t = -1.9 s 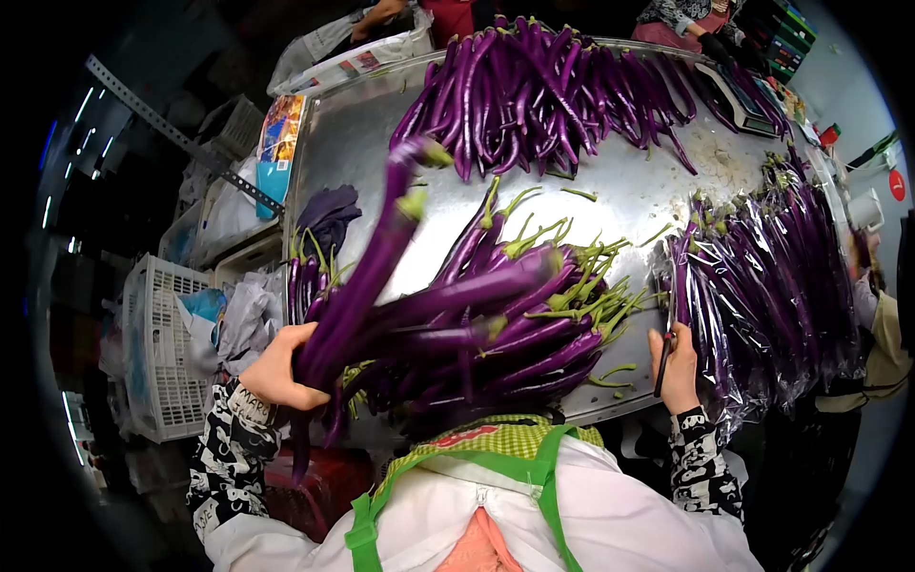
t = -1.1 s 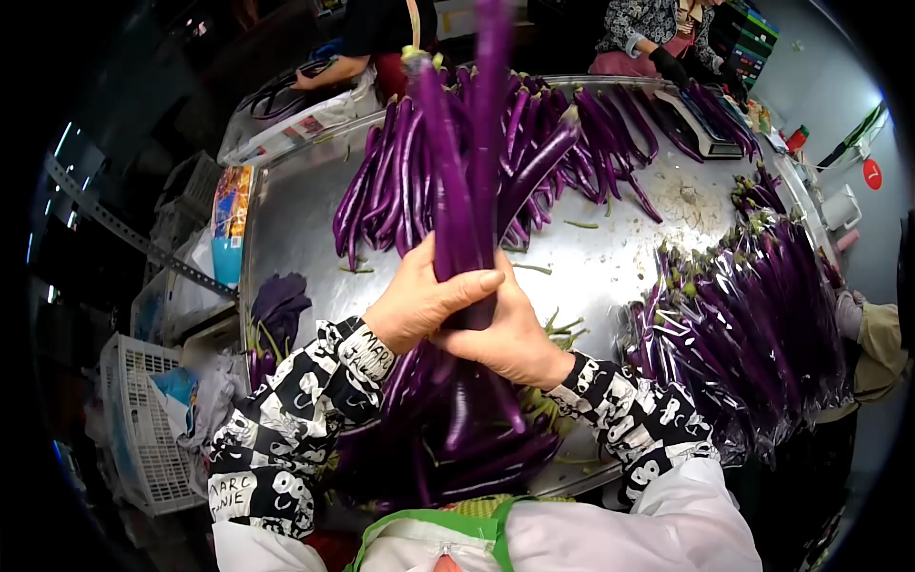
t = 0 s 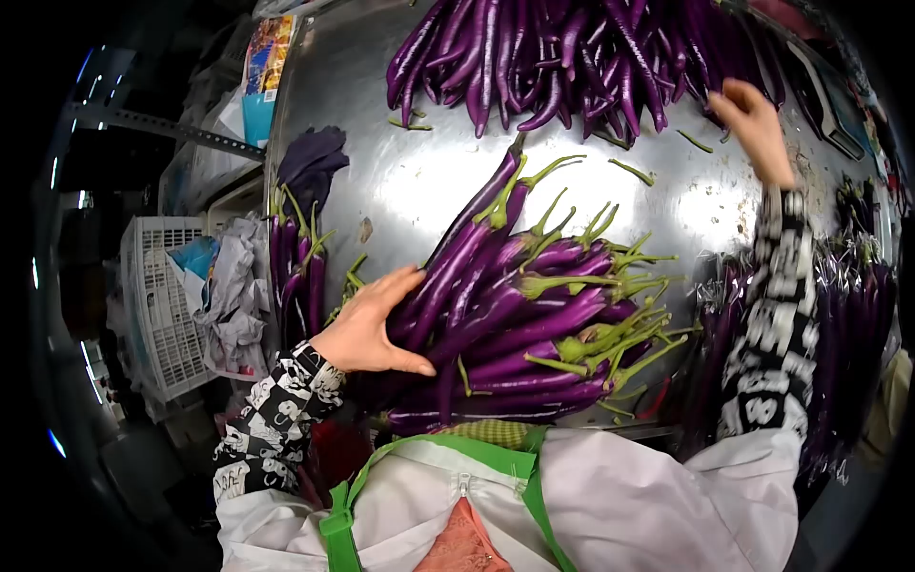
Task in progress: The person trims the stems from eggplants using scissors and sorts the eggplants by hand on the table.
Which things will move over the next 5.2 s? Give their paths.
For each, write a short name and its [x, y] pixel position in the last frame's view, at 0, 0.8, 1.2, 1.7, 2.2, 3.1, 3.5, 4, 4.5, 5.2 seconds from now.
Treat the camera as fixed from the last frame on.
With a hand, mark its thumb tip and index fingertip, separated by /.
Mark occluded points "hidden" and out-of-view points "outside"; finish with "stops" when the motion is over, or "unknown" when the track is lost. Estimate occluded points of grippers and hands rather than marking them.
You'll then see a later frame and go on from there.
pair of long-stemmed eggplants: [446, 272] [387, 276] [370, 305] [378, 356] [286, 350] stops
single slender eggplant: [466, 307] [466, 307] [466, 307] [463, 314] [460, 320] [509, 309] [503, 316] [503, 308] [472, 266] hidden
bunch of long purple eggplants: hidden hidden hidden hidden [394, 328] [416, 276] [359, 257] [443, 231] [344, 293] [235, 403]
left hand: [425, 374]/[415, 272] [378, 338]/[380, 315] [375, 376]/[367, 317] [390, 430]/[375, 352] [301, 368]/[296, 341] [436, 297]/[427, 263] [406, 256]/[392, 239] [468, 244]/[450, 209] [410, 267]/[397, 235] [267, 355]/[290, 306]
right hand: [713, 98]/[722, 84] [645, 393]/[666, 380] [542, 439]/[542, 409] [407, 368]/[396, 376] [426, 346]/[454, 305] [459, 342]/[473, 330] [462, 337]/[476, 319] [460, 337]/[475, 314] [402, 375]/[431, 336] [570, 435]/[590, 409]

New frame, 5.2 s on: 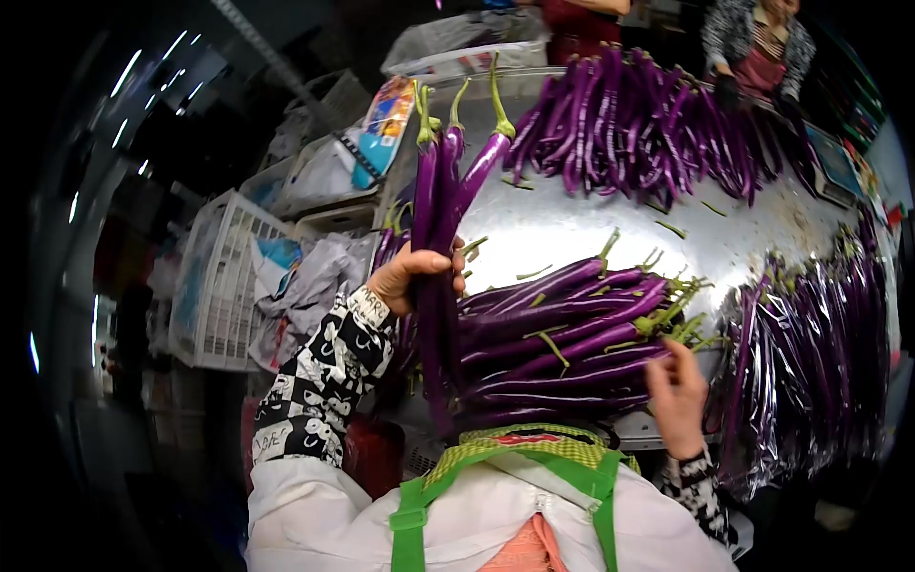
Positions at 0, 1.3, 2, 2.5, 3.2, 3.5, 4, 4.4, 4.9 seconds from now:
red and black scissors: hidden [710, 395] [587, 353] [580, 358] [567, 364] [567, 343] [558, 355] [612, 367] [711, 394]
bunch of long purple eggplants: [436, 257] [387, 294] [434, 329] [415, 341] [412, 342] [433, 356] [428, 341] [433, 347] [431, 252]
left hand: [441, 262]/[461, 243] [410, 317]/[417, 286] [435, 398]/[452, 334] [422, 395]/[432, 338] [411, 392]/[415, 349] [410, 409]/[424, 365] [419, 381]/[415, 339] [424, 377]/[421, 338] [437, 235]/[443, 234]
right hand: [653, 364]/[665, 341] [698, 411]/[713, 394] [570, 366]/[573, 332] [575, 374]/[579, 363] [563, 370]/[566, 365] [558, 360]/[549, 338] [552, 362]/[548, 327] [598, 366]/[598, 353] [696, 403]/[721, 394]

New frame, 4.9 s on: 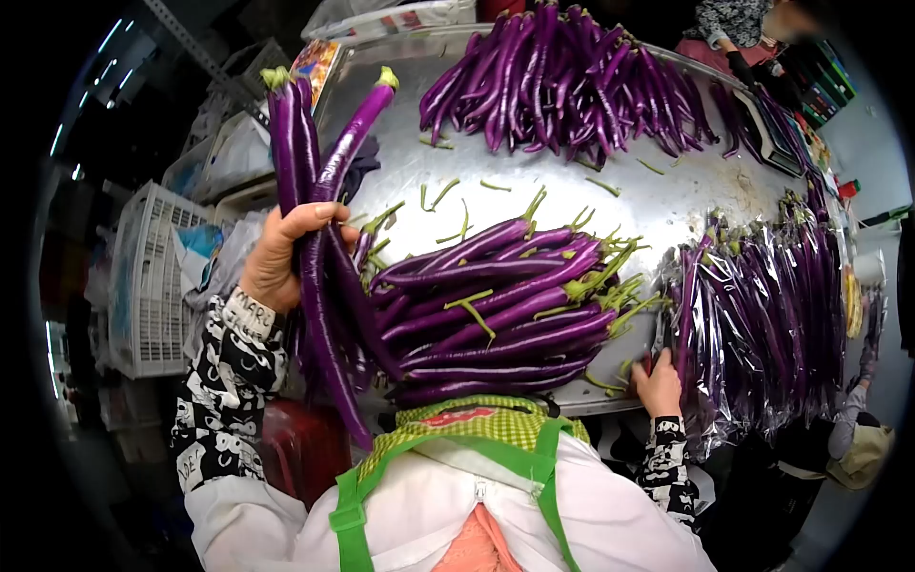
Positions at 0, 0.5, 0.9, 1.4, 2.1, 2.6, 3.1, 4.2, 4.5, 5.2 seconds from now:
red and black scissors: [653, 355] [655, 349] [656, 343] [656, 343] [656, 343] [656, 343] [656, 356] [536, 326] [529, 329] [521, 285]
bunch of long purple eggplants: [315, 236] [541, 139] [658, 80] [652, 101] hidden hidden hidden hidden hidden hidden
bunch of long purple eggplants: hidden hidden hidden [473, 247] [461, 257] [447, 270] [426, 248] [301, 307] [299, 317] [307, 330]
left hand: [332, 211]/[342, 208] [593, 152]/[568, 129] [535, 207]/[499, 140] [472, 293]/[447, 240] [465, 278]/[449, 257] [455, 302]/[457, 277] [431, 284]/[431, 252] [281, 377]/[305, 324] [294, 391]/[309, 338] [285, 395]/[301, 328]
right hand: [639, 366]/[664, 356] [507, 263]/[551, 156] [640, 87]/[653, 78] [649, 92]/[664, 69] [645, 349]/[665, 330] [638, 371]/[658, 354] [643, 374]/[655, 356] [537, 319]/[506, 327] [526, 330]/[505, 334] [514, 288]/[516, 292]

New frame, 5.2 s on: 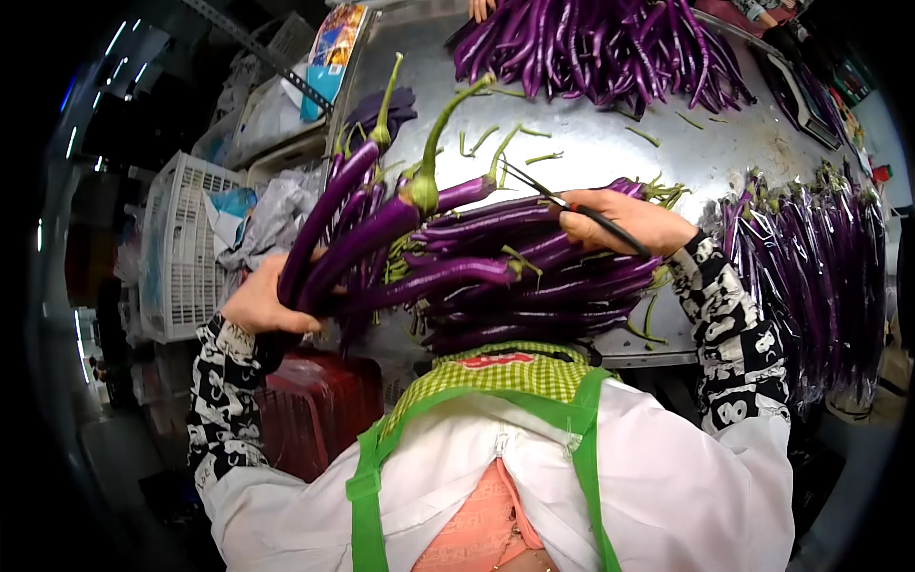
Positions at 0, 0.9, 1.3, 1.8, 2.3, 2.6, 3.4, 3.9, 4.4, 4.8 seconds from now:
red and black scissors: [569, 209] [573, 216] [572, 246] [554, 223] [539, 196] [572, 257] [710, 297] [701, 303] [690, 309] [690, 309]
bunch of long purple eggplants: [343, 265] [365, 263] [366, 258] [370, 264] [378, 260] [383, 253] [330, 193] [505, 111] [669, 34] [695, 32]
left hand: [317, 333]/[336, 266] [330, 340]/[355, 266] [333, 333]/[357, 259] [335, 334]/[355, 263] [337, 332]/[363, 256] [337, 321]/[364, 246] [299, 278]/[335, 194] [516, 104]/[542, 107] [613, 85]/[595, 54] [529, 249]/[516, 193]
right hand: [561, 217]/[562, 227] [561, 226]/[578, 245] [543, 281]/[564, 229] [531, 247]/[561, 232] [513, 219]/[549, 207] [545, 292]/[557, 233] [701, 298]/[721, 287] [629, 237]/[668, 148] [654, 54]/[680, 20] [681, 31]/[712, 34]

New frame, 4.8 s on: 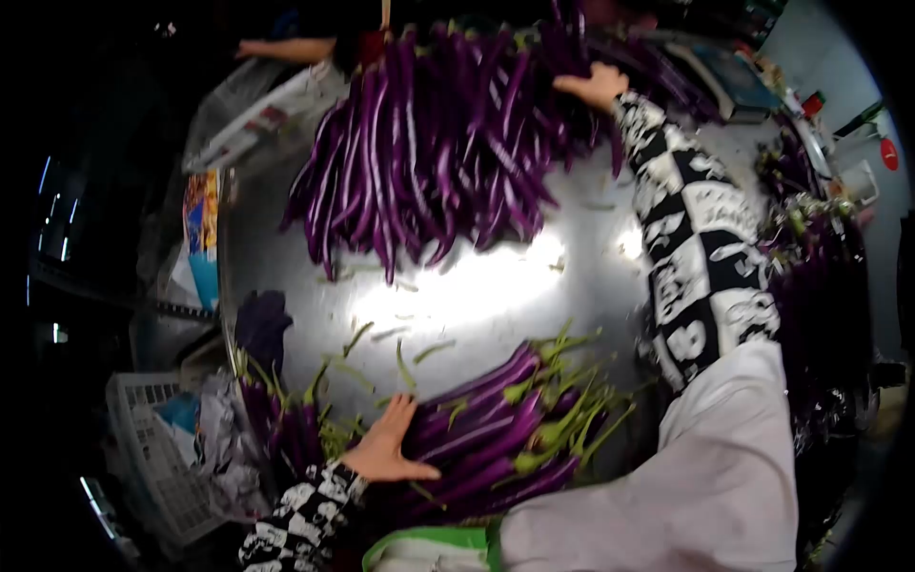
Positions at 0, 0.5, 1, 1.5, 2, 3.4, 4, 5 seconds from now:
red and black scissors: [628, 463] [628, 463] [628, 463] [628, 463] [628, 463] [574, 556] outside [530, 529]
bunch of long purple eggplants: hidden [441, 416] [441, 416] [434, 424] [431, 426] [297, 504] [342, 534] [351, 535]
left hand: [436, 477]/[409, 401] [446, 484]/[431, 425] [435, 462]/[420, 432] [440, 466]/[432, 435] [435, 472]/[431, 430] [322, 565]/[315, 499] outside/[343, 531] outside/[342, 534]
right hand: [555, 84]/[597, 63] [640, 387]/[650, 368] [623, 458]/[638, 442] [632, 465]/[636, 448] [626, 466]/[634, 446] outside/[558, 537] outside/[462, 559] [511, 544]/[521, 522]

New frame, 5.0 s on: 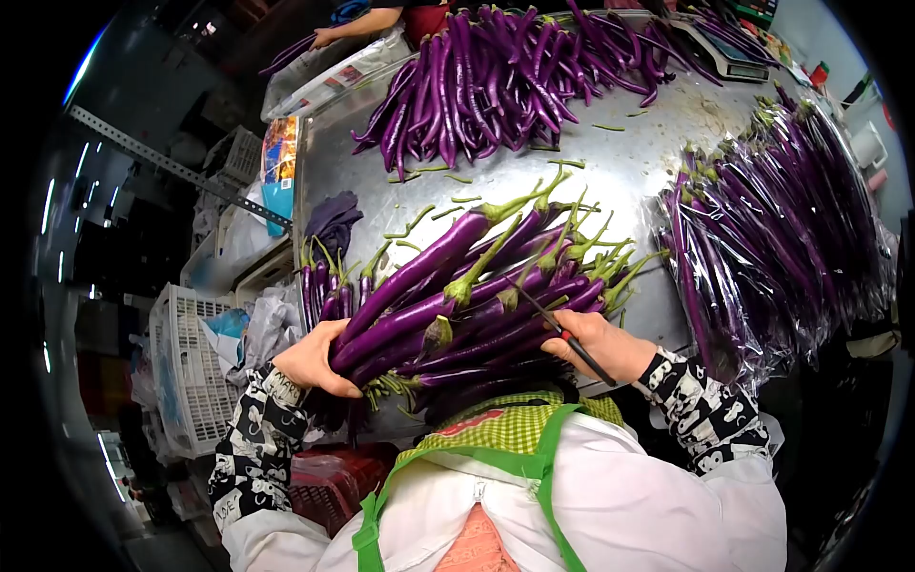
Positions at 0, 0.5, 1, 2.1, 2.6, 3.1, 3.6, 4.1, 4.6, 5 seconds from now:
red and black scissors: [563, 333] [545, 329] [546, 356] [578, 293] [563, 302] [677, 295] hidden hidden hidden hidden
bunch of long purple eggplants: [393, 326] [398, 333] [402, 334] [408, 328] [408, 328] [414, 311] [449, 204] [619, 125] [592, 37] [603, 57]
left hand: [360, 398]/[383, 335] [368, 400]/[390, 343] [371, 401]/[392, 344] [375, 401]/[395, 346] [376, 398]/[399, 348] [378, 386]/[402, 331] [463, 215]/[462, 196] [622, 154]/[618, 120] [564, 87]/[556, 77] [466, 252]/[451, 233]
right hand: [546, 346]/[555, 329] [532, 360]/[539, 324] [525, 378]/[534, 346] [569, 303]/[577, 301] [548, 311]/[568, 306] [668, 301]/[680, 291] [563, 277]/[602, 216] [578, 191]/[593, 148] [577, 38]/[584, 21] [581, 34]/[603, 26]

